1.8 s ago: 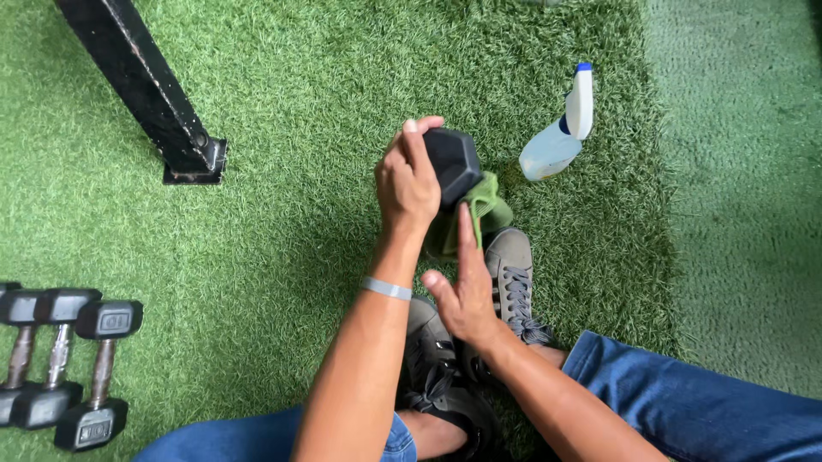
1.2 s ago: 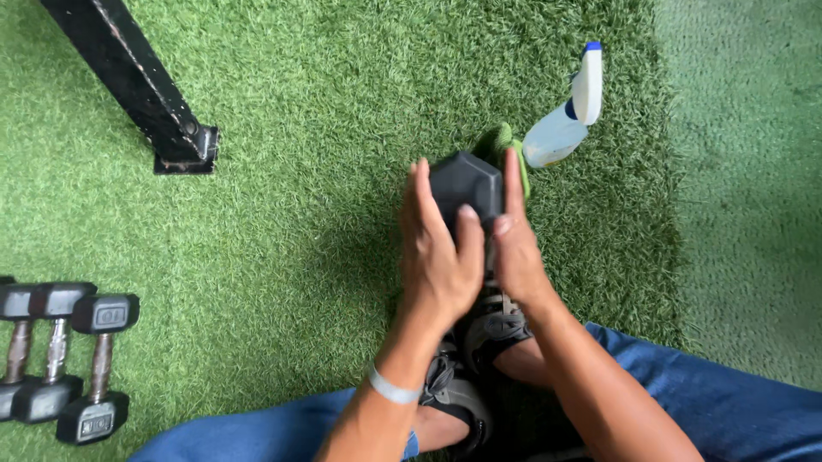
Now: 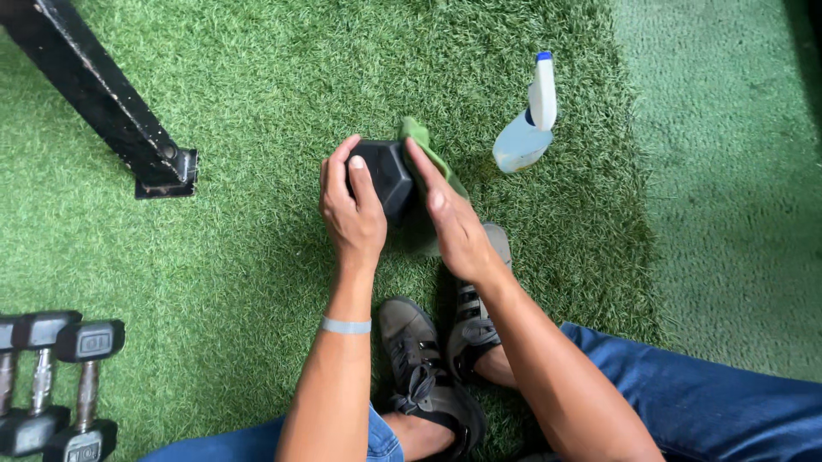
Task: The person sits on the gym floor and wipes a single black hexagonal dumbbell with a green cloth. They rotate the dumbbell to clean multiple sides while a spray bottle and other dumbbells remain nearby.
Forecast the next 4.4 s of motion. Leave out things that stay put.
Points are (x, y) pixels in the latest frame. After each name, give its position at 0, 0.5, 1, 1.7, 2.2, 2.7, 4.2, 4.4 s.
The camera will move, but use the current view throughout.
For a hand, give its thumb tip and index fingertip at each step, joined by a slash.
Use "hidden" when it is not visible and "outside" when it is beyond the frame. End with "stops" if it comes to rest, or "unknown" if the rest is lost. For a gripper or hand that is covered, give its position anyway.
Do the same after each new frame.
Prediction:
black hexagonal dumbbell: (383, 178) (356, 181) (369, 178) (385, 155) (384, 152) (382, 152) (392, 163) (398, 148)
green cloth: (433, 159) (427, 175) (420, 207) (440, 185) (438, 194) (438, 190) (442, 199) (447, 193)
left hand: (355, 168)/(358, 143) (321, 176)/(324, 151) (336, 172)/(337, 150) (364, 139)/(367, 122) (356, 137)/(361, 122) (353, 140)/(354, 125) (362, 154)/(360, 129) (369, 137)/(370, 118)
right hand: (436, 201)/(411, 149) (399, 179)/(369, 146) (375, 273)/(392, 213) (386, 223)/(419, 162) (385, 243)/(412, 181) (395, 235)/(414, 174) (387, 268)/(421, 199) (391, 256)/(425, 191)

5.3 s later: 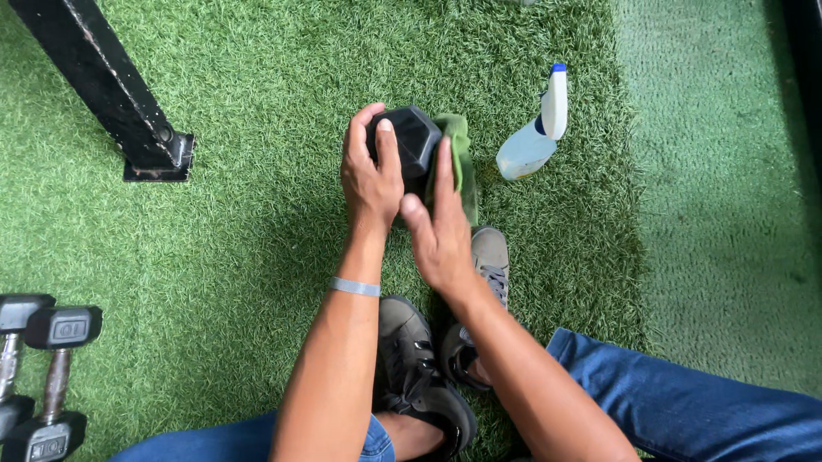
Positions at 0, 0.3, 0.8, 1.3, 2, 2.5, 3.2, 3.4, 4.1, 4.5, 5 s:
black hexagonal dumbbell: (410, 144) (409, 147) (407, 150) (408, 148) (404, 148) (401, 151) (406, 159) (404, 159) (403, 156) (408, 153) (401, 173)
green cloth: (459, 160) (462, 187) (460, 191) (456, 194) (459, 150) (439, 141) (447, 177) (441, 174) (433, 139) (449, 154) (453, 186)
left hand: (384, 130)/(382, 112) (381, 133)/(381, 114) (380, 135)/(379, 118) (379, 135)/(380, 117) (382, 136)/(381, 117) (382, 140)/(380, 120) (381, 145)/(382, 125) (379, 142)/(380, 123) (383, 140)/(382, 122) (385, 138)/(384, 120) (363, 163)/(367, 155)
right hand: (408, 206)/(446, 145) (411, 226)/(441, 168) (453, 228)/(449, 185) (421, 246)/(435, 195) (408, 195)/(436, 137) (397, 214)/(421, 152) (450, 150)/(422, 120) (431, 138)/(404, 107) (421, 204)/(419, 144) (431, 181)/(447, 126) (428, 252)/(436, 193)

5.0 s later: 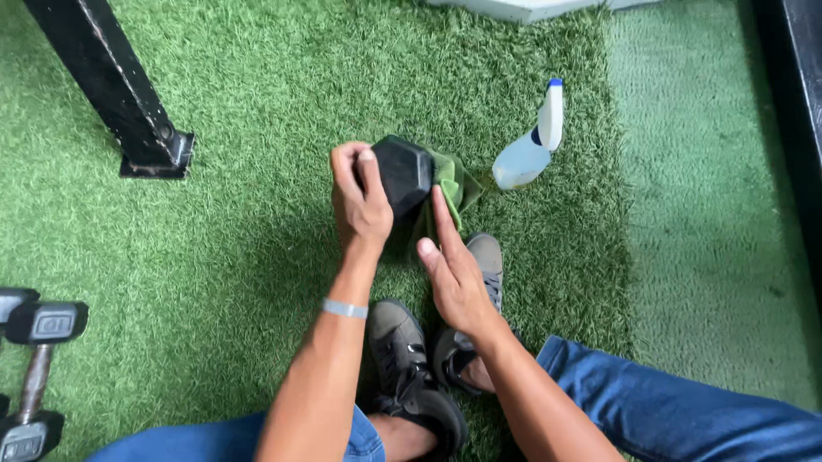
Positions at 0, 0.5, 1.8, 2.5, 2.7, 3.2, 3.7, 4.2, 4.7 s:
black hexagonal dumbbell: (401, 175) (354, 196) (418, 147) (399, 135) (410, 184) (347, 260) (336, 216) (332, 197) (337, 201)
green cloth: (452, 187) (408, 184) (460, 178) (446, 178) (455, 183) (389, 229) (383, 243) (382, 225) (384, 220)
left hand: (364, 164)/(369, 156) (317, 187)/(332, 168) (380, 121)/(404, 113) (354, 106)/(383, 99) (362, 132)/(389, 156) (282, 245)/(332, 226) (297, 166)/(340, 182) (288, 146)/(328, 162) (297, 156)/(331, 169)
right hand: (426, 250)/(435, 194) (377, 247)/(384, 188) (426, 228)/(444, 183) (405, 228)/(423, 184) (447, 232)/(452, 188) (385, 281)/(381, 226) (345, 324)/(379, 258) (337, 296)/(367, 233) (375, 261)/(380, 209)

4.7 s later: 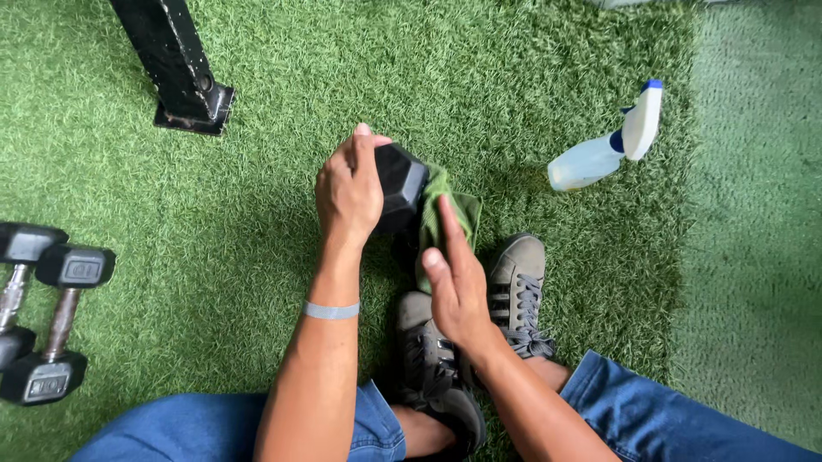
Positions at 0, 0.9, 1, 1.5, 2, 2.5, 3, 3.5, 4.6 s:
black hexagonal dumbbell: (396, 187) (397, 187) (396, 187) (404, 184) (409, 199) (414, 199) (412, 198) (414, 199) (410, 188)
green cloth: (447, 216) (451, 221) (450, 220) (449, 218) (449, 197) (446, 186) (439, 192) (439, 192) (441, 214)
left hand: (363, 133)/(391, 150) (364, 133)/(393, 148) (365, 134)/(392, 147) (369, 133)/(397, 147) (376, 149)/(400, 161) (382, 154)/(409, 165) (383, 153)/(411, 162) (382, 151)/(410, 161) (374, 143)/(405, 156)
right hand: (432, 260)/(443, 203) (438, 268)/(440, 221) (432, 274)/(433, 228) (426, 275)/(443, 224) (414, 257)/(448, 190) (420, 250)/(455, 178) (415, 251)/(455, 182) (420, 246)/(453, 182) (426, 254)/(445, 195)

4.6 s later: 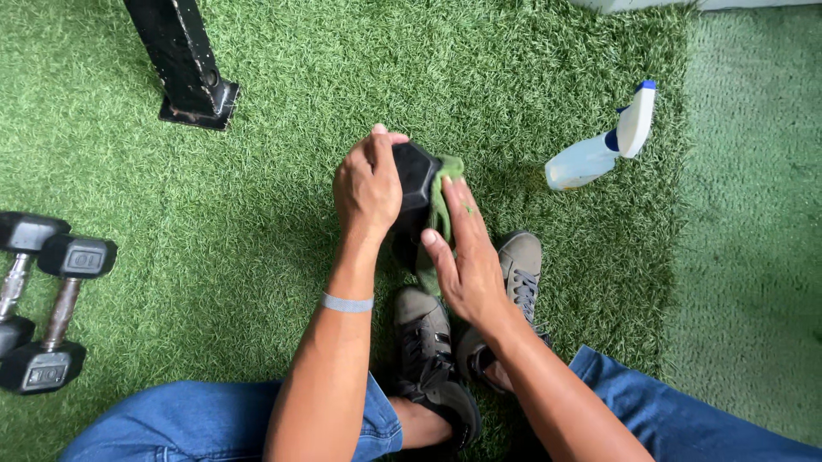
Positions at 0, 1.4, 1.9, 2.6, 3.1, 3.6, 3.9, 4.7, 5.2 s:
black hexagonal dumbbell: (412, 181) (413, 185) (414, 180) (404, 184) (413, 203) (414, 203) (407, 200) (411, 207) (426, 207)
green cloth: (442, 205) (427, 211) (426, 215) (434, 218) (442, 221) (446, 226) (442, 214) (433, 199) (444, 213)
left hand: (378, 136)/(408, 150) (388, 142)/(413, 157) (386, 145)/(415, 157) (368, 177)/(374, 163) (381, 198)/(400, 173) (384, 199)/(400, 172) (374, 197)/(384, 169) (378, 205)/(399, 176) (394, 184)/(405, 169)
right hand: (427, 244)/(446, 188) (420, 249)/(437, 189) (406, 265)/(435, 199) (408, 276)/(438, 217) (406, 293)/(449, 224) (402, 311)/(437, 236) (407, 271)/(449, 208) (404, 268)/(434, 191) (420, 298)/(445, 224)

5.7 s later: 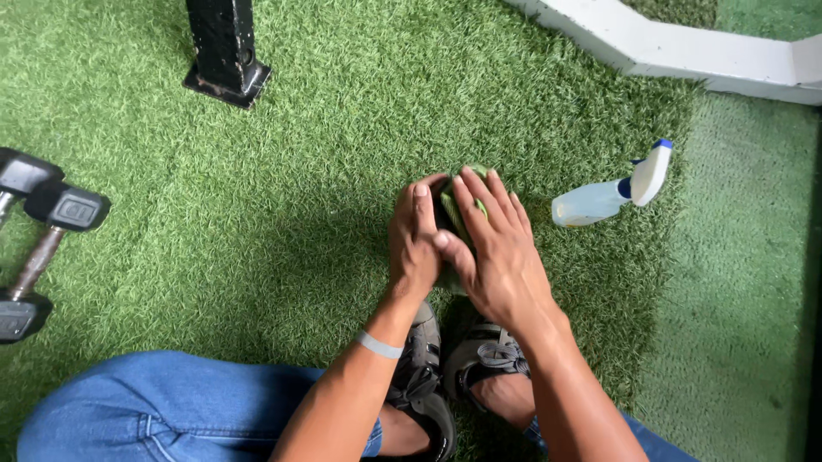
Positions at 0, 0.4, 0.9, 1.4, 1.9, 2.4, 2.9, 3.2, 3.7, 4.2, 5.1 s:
black hexagonal dumbbell: (442, 205) (439, 216) (440, 211) (436, 207) (434, 203) (434, 212) (436, 212) (441, 216) (436, 216) (429, 244) (449, 225)
green cloth: (462, 204) (463, 217) (471, 221) (468, 217) (466, 212) (466, 210) (468, 226) (466, 233) (460, 231) (455, 219) (479, 254)
left hand: (420, 193)/(442, 182) (409, 190)/(448, 183) (392, 194)/(444, 188) (396, 195)/(449, 190) (394, 190)/(449, 187) (392, 183)/(450, 182) (388, 180)/(444, 179) (392, 181)/(453, 183) (402, 176)/(457, 184) (413, 178)/(463, 192) (406, 179)/(466, 195)
right hand: (434, 249)/(454, 188) (436, 266)/(460, 202) (419, 318)/(440, 247) (416, 298)/(438, 235) (419, 286)/(442, 222) (445, 252)/(462, 193) (454, 234)/(465, 179) (442, 289)/(465, 217) (439, 258)/(454, 191) (420, 272)/(431, 205) (454, 318)/(468, 242)

